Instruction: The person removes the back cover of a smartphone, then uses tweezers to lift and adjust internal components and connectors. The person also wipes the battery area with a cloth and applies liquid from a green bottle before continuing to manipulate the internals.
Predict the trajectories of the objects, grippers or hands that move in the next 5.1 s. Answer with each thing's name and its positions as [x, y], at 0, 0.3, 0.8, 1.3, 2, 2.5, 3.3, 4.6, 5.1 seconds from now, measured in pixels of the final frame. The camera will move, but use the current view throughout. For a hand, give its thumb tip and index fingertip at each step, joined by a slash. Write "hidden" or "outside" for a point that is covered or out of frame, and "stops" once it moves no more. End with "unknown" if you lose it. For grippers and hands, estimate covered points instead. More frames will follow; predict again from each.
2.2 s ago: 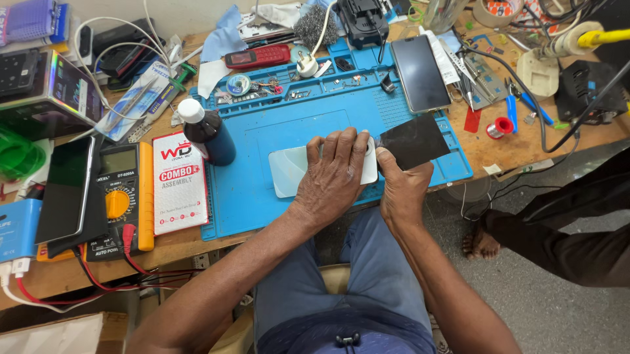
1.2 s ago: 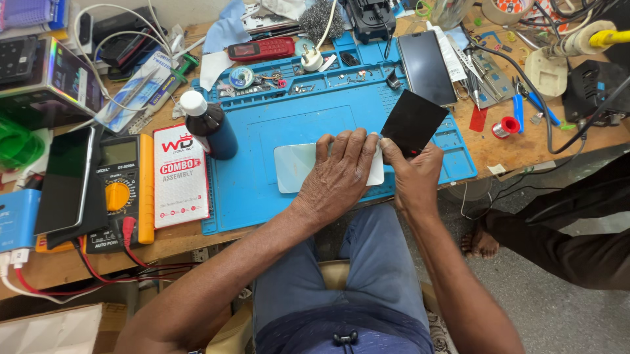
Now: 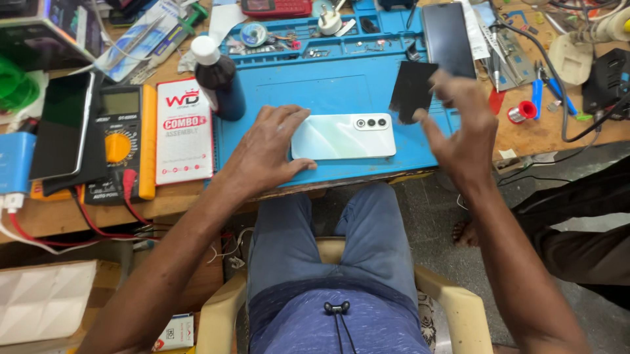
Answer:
smartphone body: [343, 139] [343, 136] [346, 136] [351, 137] [353, 138] [350, 137] [338, 93] [352, 96] [354, 100]
phone back cover: [343, 137] [342, 134] [346, 129] [359, 118] [359, 114] [359, 112] [368, 83] stops
left hand: [313, 169]/[306, 109] [309, 166]/[303, 106] [310, 166]/[303, 101] [330, 116]/[307, 112] [352, 164]/[322, 96] [345, 159]/[311, 84] [380, 129]/[324, 37] [384, 133]/[353, 67] [386, 133]/[355, 70]
right hand: [419, 112]/[435, 83] [393, 152]/[385, 134] [395, 143]/[383, 130] [399, 136]/[393, 117] [379, 125]/[381, 106] [381, 122]/[378, 106] [371, 114]/[373, 105] [378, 111]/[382, 114] [379, 114]/[388, 119]

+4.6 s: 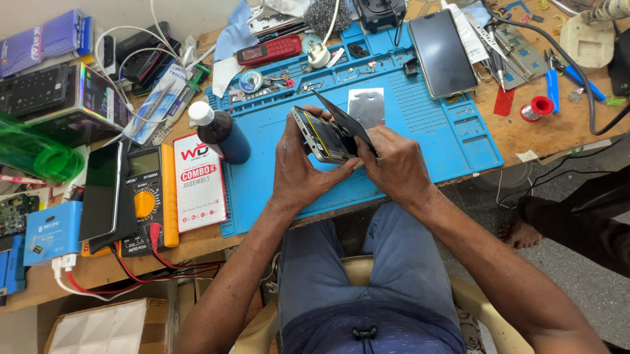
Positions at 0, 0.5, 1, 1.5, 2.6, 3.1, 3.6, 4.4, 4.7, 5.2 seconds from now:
smartphone body: [325, 136] [328, 138] [326, 139] [328, 138] [329, 140] [329, 146] [328, 148] [323, 143] stops
left hand: [361, 163]/[321, 111] [364, 163]/[323, 113] [364, 162]/[323, 118] [363, 163]/[325, 117] [366, 166]/[326, 118] [368, 169]/[346, 129] [366, 172]/[336, 124] [360, 173]/[341, 131] [360, 173]/[338, 129] [363, 173]/[335, 123]
right hand: [357, 141]/[363, 143] [361, 142]/[371, 145] [361, 140]/[363, 138] [361, 143]/[371, 146] [361, 140]/[371, 143] [362, 139]/[361, 134] [363, 136]/[364, 135] [363, 134]/[364, 132] [364, 133]/[369, 134] [368, 131]/[374, 127]

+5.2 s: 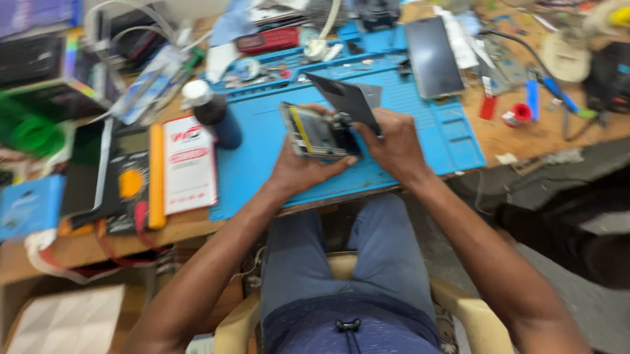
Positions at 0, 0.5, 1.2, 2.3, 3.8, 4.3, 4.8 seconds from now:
smartphone body: [318, 133] [323, 143] [331, 158] [331, 133] [324, 129] [318, 141] [318, 141]
phone back cover: [345, 100] [347, 165] [361, 153] [364, 116] [478, 165] [484, 126] [389, 53]
thin glossy black plastic sheet: [370, 96] [347, 61] [318, 48] [322, 3] [399, 113] [343, 25] [336, 27]
left hand: [358, 162]/[333, 112] [315, 119]/[343, 99] [320, 104]/[354, 80] [320, 60]/[355, 41] [320, 79]/[308, 78] [308, 46]/[324, 13] [325, 86]/[335, 36]
right hand: [364, 123]/[370, 119] [356, 128]/[352, 109] [396, 86]/[377, 86] [344, 58]/[344, 59] [437, 137]/[436, 110] [470, 94]/[469, 71] [401, 101]/[367, 74]

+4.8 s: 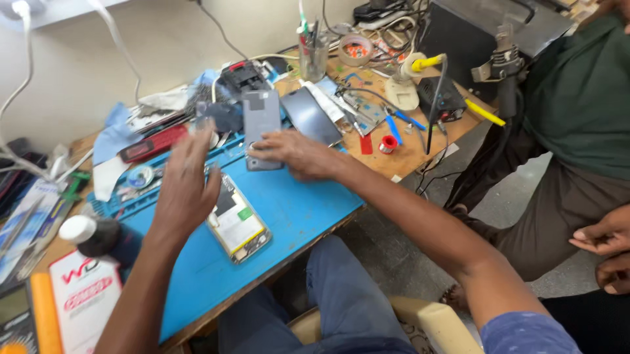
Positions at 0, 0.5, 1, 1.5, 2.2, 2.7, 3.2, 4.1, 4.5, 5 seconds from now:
smartphone body: [232, 216] [245, 214] [241, 222] [236, 214] [236, 214] [236, 214] [236, 214] [244, 224] stops
metal tweezers: [352, 111] [352, 111] [355, 84] [356, 52] [317, 48] [259, 69] [320, 165] [325, 227] [326, 224] [322, 235]
slim black and silver screwdriver: hidden hidden [343, 97] [350, 80] [339, 73] [335, 102] stops
left hand: [214, 174]/[207, 132] [249, 257]/[262, 197] [224, 204]/[210, 171] [214, 185]/[203, 159] [315, 38]/[322, 44] [260, 64]/[258, 58] [276, 213]/[265, 166] [277, 251]/[230, 197] [277, 253]/[231, 197] [273, 255]/[232, 190]
right hand: [286, 165]/[247, 154] [350, 111]/[352, 96] [355, 86]/[355, 74] [365, 60]/[373, 49] [348, 71]/[359, 51] [338, 108]/[341, 94] [304, 182]/[303, 174] [295, 225]/[290, 216] [296, 225]/[290, 218] [289, 227]/[286, 221]

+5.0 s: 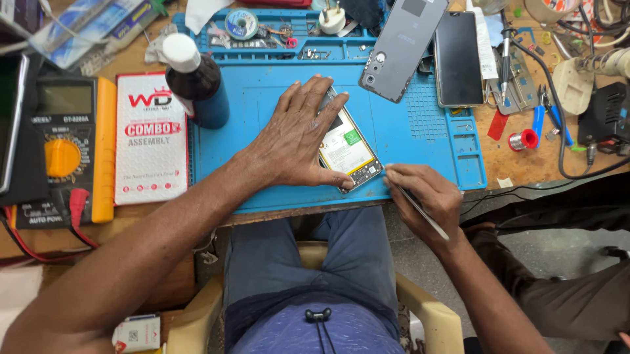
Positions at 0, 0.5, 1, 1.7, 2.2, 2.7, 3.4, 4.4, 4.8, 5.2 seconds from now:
smartphone body: [343, 142] [339, 142] [340, 141] [343, 138] [333, 129] [333, 129] [330, 126] [328, 122] [328, 128] [327, 123]
metal tweezers: [418, 206] [415, 207] [414, 202] [421, 204] [425, 202] [420, 198] [415, 196] [405, 190] [407, 197] [403, 192]
left hand: [349, 192]/[343, 94] [347, 190]/[339, 93] [348, 187]/[337, 93] [356, 194]/[341, 95] [326, 208]/[323, 159] [320, 139]/[315, 112] [348, 192]/[354, 146] [347, 188]/[356, 150] stops
right hand: [386, 176]/[390, 169] [383, 170]/[388, 166] [385, 174]/[387, 166] [394, 186]/[393, 171] [402, 185]/[405, 174] [397, 182]/[402, 171] [393, 181]/[395, 169] [382, 176]/[383, 166] stops

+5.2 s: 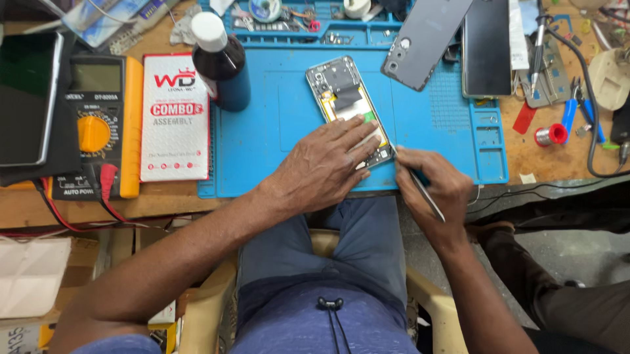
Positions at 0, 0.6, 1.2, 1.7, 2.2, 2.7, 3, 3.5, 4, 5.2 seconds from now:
metal tweezers: [420, 187] [425, 187] [424, 188] [411, 138] [413, 142] [404, 124] [401, 127] [404, 129] [401, 117] [422, 172]
right hand: [399, 166]/[401, 156] [399, 152]/[401, 140] [400, 145]/[402, 132] [391, 129]/[391, 120] [386, 112]/[388, 102] [380, 99]/[381, 90] [377, 97]/[378, 89] [378, 102]/[380, 90] [379, 95]/[379, 84] [396, 142]/[397, 129]

